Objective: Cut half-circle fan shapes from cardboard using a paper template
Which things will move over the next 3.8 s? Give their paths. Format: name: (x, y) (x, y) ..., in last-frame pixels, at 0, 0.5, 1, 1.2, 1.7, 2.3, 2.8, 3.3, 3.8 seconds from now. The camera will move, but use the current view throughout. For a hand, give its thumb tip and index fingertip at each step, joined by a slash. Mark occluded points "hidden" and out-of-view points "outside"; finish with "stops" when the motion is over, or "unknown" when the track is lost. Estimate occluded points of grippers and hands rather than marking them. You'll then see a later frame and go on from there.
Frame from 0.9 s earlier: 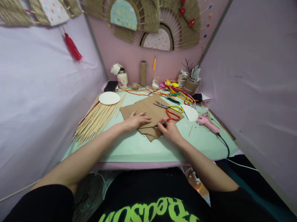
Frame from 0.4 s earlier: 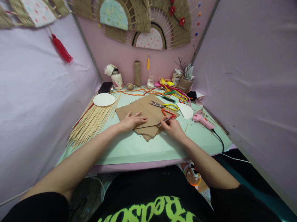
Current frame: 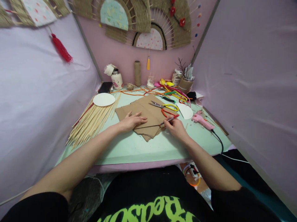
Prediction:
red pen: (169, 120) (170, 119) (171, 119) (171, 119) (163, 118) (157, 122) (158, 121) (171, 113) (181, 114)
half-circle cardboard piece: (148, 120) (148, 120) (148, 120) (148, 120) (148, 120) (148, 120) (148, 120) (159, 107) (173, 101)
left hand: (141, 122)/(147, 121) (141, 122)/(147, 122) (141, 122)/(146, 122) (141, 122)/(146, 122) (141, 122)/(147, 122) (142, 124)/(148, 123) (142, 123)/(148, 123) (132, 110)/(137, 104) (132, 111)/(132, 109)
right hand: (165, 121)/(165, 123) (165, 120)/(166, 123) (166, 120)/(166, 124) (165, 120)/(166, 124) (157, 118)/(155, 118) (150, 120)/(148, 119) (150, 126)/(154, 121) (160, 114)/(168, 111) (174, 108)/(180, 108)

